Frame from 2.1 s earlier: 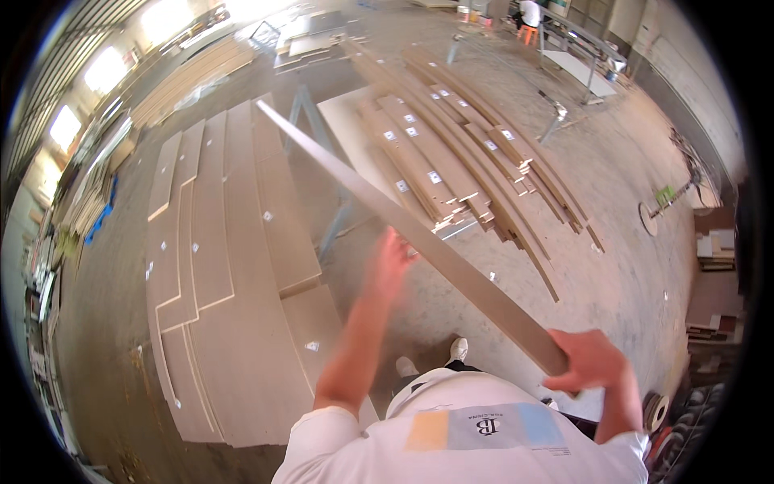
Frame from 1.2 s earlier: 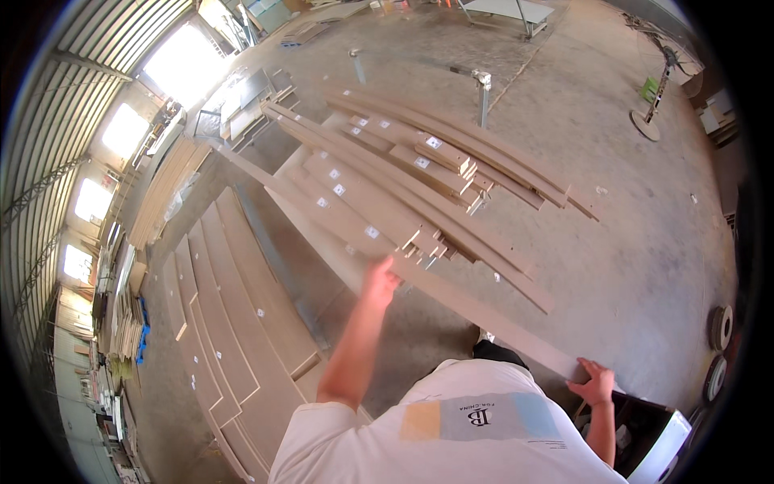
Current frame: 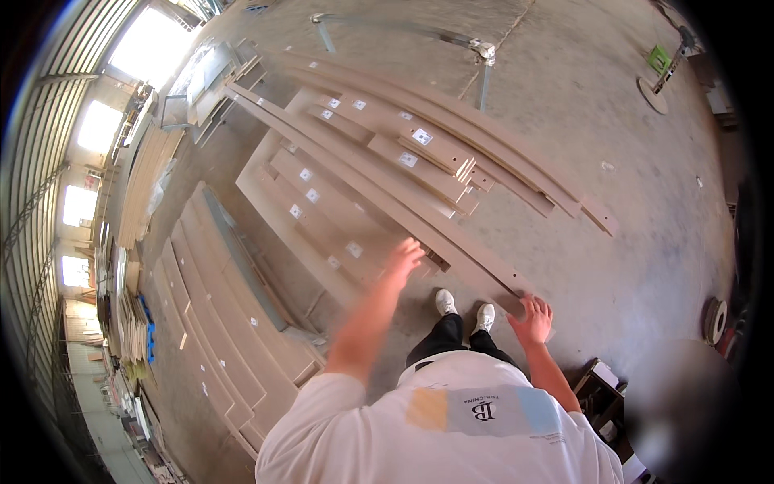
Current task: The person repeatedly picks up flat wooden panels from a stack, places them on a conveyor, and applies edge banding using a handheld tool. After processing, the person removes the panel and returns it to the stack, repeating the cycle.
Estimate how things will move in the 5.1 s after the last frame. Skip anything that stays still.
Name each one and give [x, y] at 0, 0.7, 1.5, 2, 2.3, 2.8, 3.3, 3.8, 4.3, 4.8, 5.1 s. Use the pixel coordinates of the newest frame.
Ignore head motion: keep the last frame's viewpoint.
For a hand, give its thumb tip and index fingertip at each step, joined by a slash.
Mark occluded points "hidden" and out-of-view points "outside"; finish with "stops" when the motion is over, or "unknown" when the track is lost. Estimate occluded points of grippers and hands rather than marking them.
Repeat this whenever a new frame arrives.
long narrow wooden strip: [385, 207] [384, 188] [349, 178] [349, 178] hidden hidden hidden hidden hidden hidden hidden
left hand: [419, 250]/[415, 239] [401, 395]/[399, 392] [434, 448]/[430, 444] [441, 469]/[442, 465] [435, 476]/[434, 473] outside outside outside [270, 424]/[274, 423] [252, 408]/[255, 405] [251, 409]/[254, 406]
right hand: [511, 319]/[527, 296] [510, 303]/[523, 271] [467, 350]/[469, 334] [429, 415]/[440, 406] [434, 401]/[438, 396] [382, 464]/[387, 455] [401, 463]/[405, 459] [363, 456]/[371, 449] [327, 444]/[328, 429] stops

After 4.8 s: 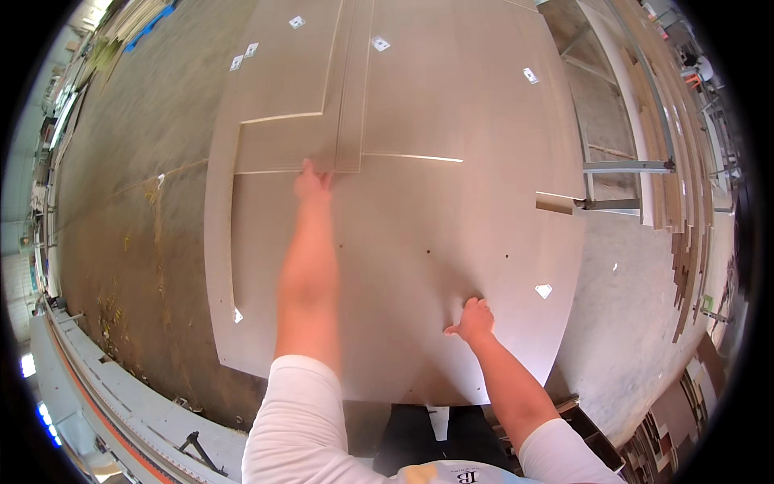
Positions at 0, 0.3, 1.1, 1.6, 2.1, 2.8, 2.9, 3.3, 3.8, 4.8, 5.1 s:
rectangular brown panel with label: [291, 42] [295, 39] [317, 57] [307, 116] [306, 211] [321, 302] [322, 301] [325, 306] [353, 306] [423, 458] [464, 472]
large wide brown panel: [294, 143] [300, 142] [330, 179] [326, 260] [332, 352] [354, 411] [353, 412] [319, 311] stops
narrow brown slat with label: [221, 127] [224, 123] [248, 142] [236, 203] [244, 276] [264, 320] [266, 317] [259, 339] stops
narrow brown slat with label: [233, 123] [235, 119] [262, 137] [251, 195] [258, 263] [279, 305] [280, 302] [274, 317] stops
left hand: [306, 160]/[313, 160] [308, 160]/[314, 158] [359, 200]/[368, 200] [361, 285]/[368, 284] [367, 369]/[373, 366] [378, 421]/[381, 420] [375, 421]/[373, 419] [358, 396]/[350, 392] [388, 406]/[388, 404] outside outside
right hand: [447, 335]/[472, 309] [447, 333]/[473, 309] [449, 331]/[471, 307] [448, 332]/[472, 305] [452, 326]/[476, 298] [454, 309]/[476, 291] [442, 319]/[460, 305] [374, 356]/[404, 339] [409, 352]/[414, 355] [432, 380]/[433, 377] [470, 402]/[464, 392]

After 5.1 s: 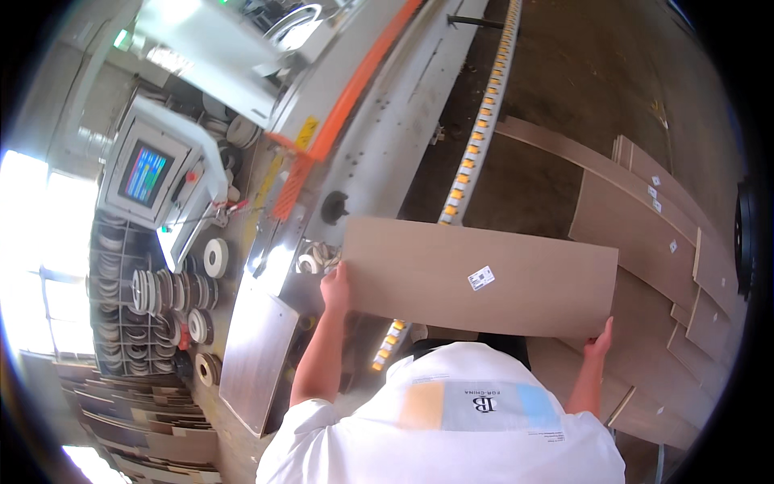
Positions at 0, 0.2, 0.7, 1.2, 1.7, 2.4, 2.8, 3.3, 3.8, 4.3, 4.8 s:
rectangular brown panel with label: [474, 280] [370, 304] [378, 297] [386, 299] [367, 309] [369, 360] [356, 359] [362, 340] [364, 325] [360, 329] [347, 315]
metal air gun with long nozzle and hose: hidden [227, 207] [227, 207] [221, 220] [209, 304] [377, 418] [278, 374] [319, 402] [276, 355] [353, 404] [310, 339]
left hand: [340, 262]/[345, 272] [308, 271]/[305, 273] [247, 227]/[238, 223] [231, 215]/[226, 216] [217, 309]/[212, 301] [368, 415]/[369, 403] [287, 374]/[284, 373] [321, 406]/[317, 394] [286, 349]/[288, 352] [349, 408]/[354, 397] [328, 343]/[328, 331]
right hand: [612, 316]/[604, 313] [569, 343]/[561, 337] [512, 384]/[508, 381] [510, 386]/[509, 383] [507, 372]/[505, 370] [510, 372]/[500, 369] [499, 365]/[494, 362] [503, 364]/[501, 364] [512, 361]/[514, 351] [504, 365]/[499, 363] [484, 369]/[482, 362]

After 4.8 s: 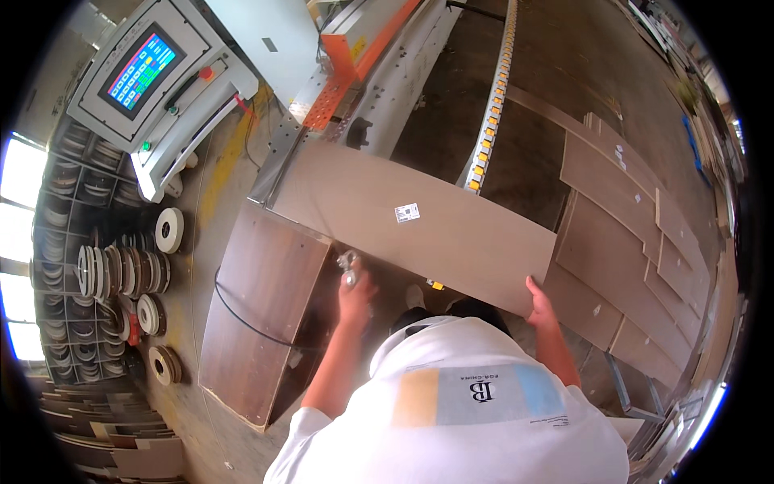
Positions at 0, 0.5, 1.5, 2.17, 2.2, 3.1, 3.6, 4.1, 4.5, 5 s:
rectangular brown panel with label: [409, 221] [410, 201] outside stops
rectangular brown panel with label: [677, 230] [677, 230] [677, 230] [677, 230] [677, 230] [677, 230] [677, 230] [677, 230] [677, 230] [666, 253]
rectangular brown panel with label: [677, 272] [677, 272] [677, 272] [677, 272] [677, 272] [677, 272] [677, 272] [677, 272] [672, 264] [662, 295]
metal air gun with long nozzle and hose: [350, 266] [371, 241] [473, 230] [478, 275] [478, 276] [533, 312] [558, 335] [602, 315] [577, 327] [581, 311]
left hand: [366, 274]/[360, 262] [387, 246]/[380, 234] [478, 238]/[455, 233] [479, 284]/[462, 276] [478, 285]/[461, 276] [534, 325]/[519, 323] [561, 342]/[547, 336] [606, 322]/[598, 317] [583, 334]/[573, 334] [586, 319]/[577, 318]
right hand: [530, 277]/[519, 277] [524, 250]/[515, 254] [581, 233]/[569, 230] [533, 359]/[525, 356] [533, 359]/[525, 356] [612, 337]/[607, 334] [618, 334]/[614, 332] [649, 283]/[644, 284] [653, 269]/[649, 272] [642, 313]/[639, 317]

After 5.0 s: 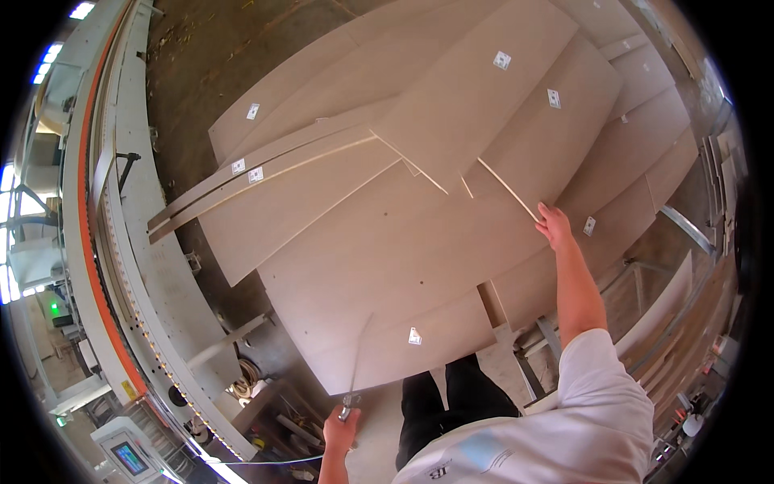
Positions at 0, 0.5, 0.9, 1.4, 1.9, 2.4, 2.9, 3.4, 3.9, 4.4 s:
rectangular brown panel with label: [478, 90] [485, 98] [510, 158] [530, 207] [359, 310] [241, 414] [234, 431] [235, 409] [239, 397] [238, 390]
rectangular brown panel with label: [556, 125] [570, 113] stops
metal air gun with long nozzle and hose: [348, 405] [346, 406] [375, 414] [383, 427] [348, 471] [299, 482] [269, 463] outside [280, 476] outside
left hand: [357, 412]/[350, 414] [357, 411]/[348, 408] [381, 424]/[367, 420] [386, 438]/[380, 434] [355, 479]/[361, 468] outside/[314, 482] [270, 466]/[279, 461] outside [279, 483]/[279, 476] [248, 483]/outside
right hand: [540, 204]/[543, 210] [471, 172]/[474, 180] [530, 239]/[517, 246] [569, 296]/[551, 295] [476, 385]/[471, 368] [317, 420]/[334, 406] [234, 409]/[253, 400] [219, 391]/[216, 378] [288, 405]/[304, 395] [276, 415]/[293, 405]

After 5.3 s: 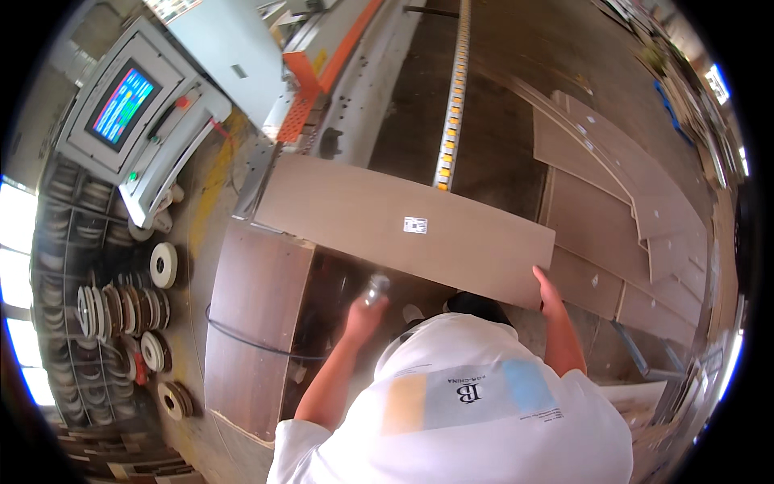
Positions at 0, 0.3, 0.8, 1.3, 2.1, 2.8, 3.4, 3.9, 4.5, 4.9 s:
rectangular brown panel with label: [409, 224] [401, 221] [409, 184] [430, 131] [474, 2] stops
rectangular brown panel with label: [662, 214] [662, 214] [662, 214] [662, 214] [662, 214] [662, 214] [659, 212] [661, 227] [672, 243] [684, 256]
metal air gun with long nozzle and hose: [375, 289] [345, 252] [364, 211] [381, 156] [462, 285] [534, 288] [544, 298] [546, 293] [565, 281] [581, 263]
left hand: [384, 298]/[382, 301] [363, 258]/[358, 249] [380, 213]/[373, 205] [393, 156]/[390, 156] [453, 290]/[446, 292] [540, 297]/[534, 305] [552, 303]/[542, 312] [553, 298]/[544, 305] [571, 290]/[563, 294] [586, 273]/[579, 279]
right hand: [537, 266]/[529, 270] [529, 263]/[522, 265] [533, 218]/[526, 224] [532, 166]/[524, 172] [590, 269]/[581, 267] [621, 239]/[613, 240] [634, 244]/[630, 243] [634, 260]/[629, 260] [638, 299]/[634, 295] [651, 318]/[650, 313]

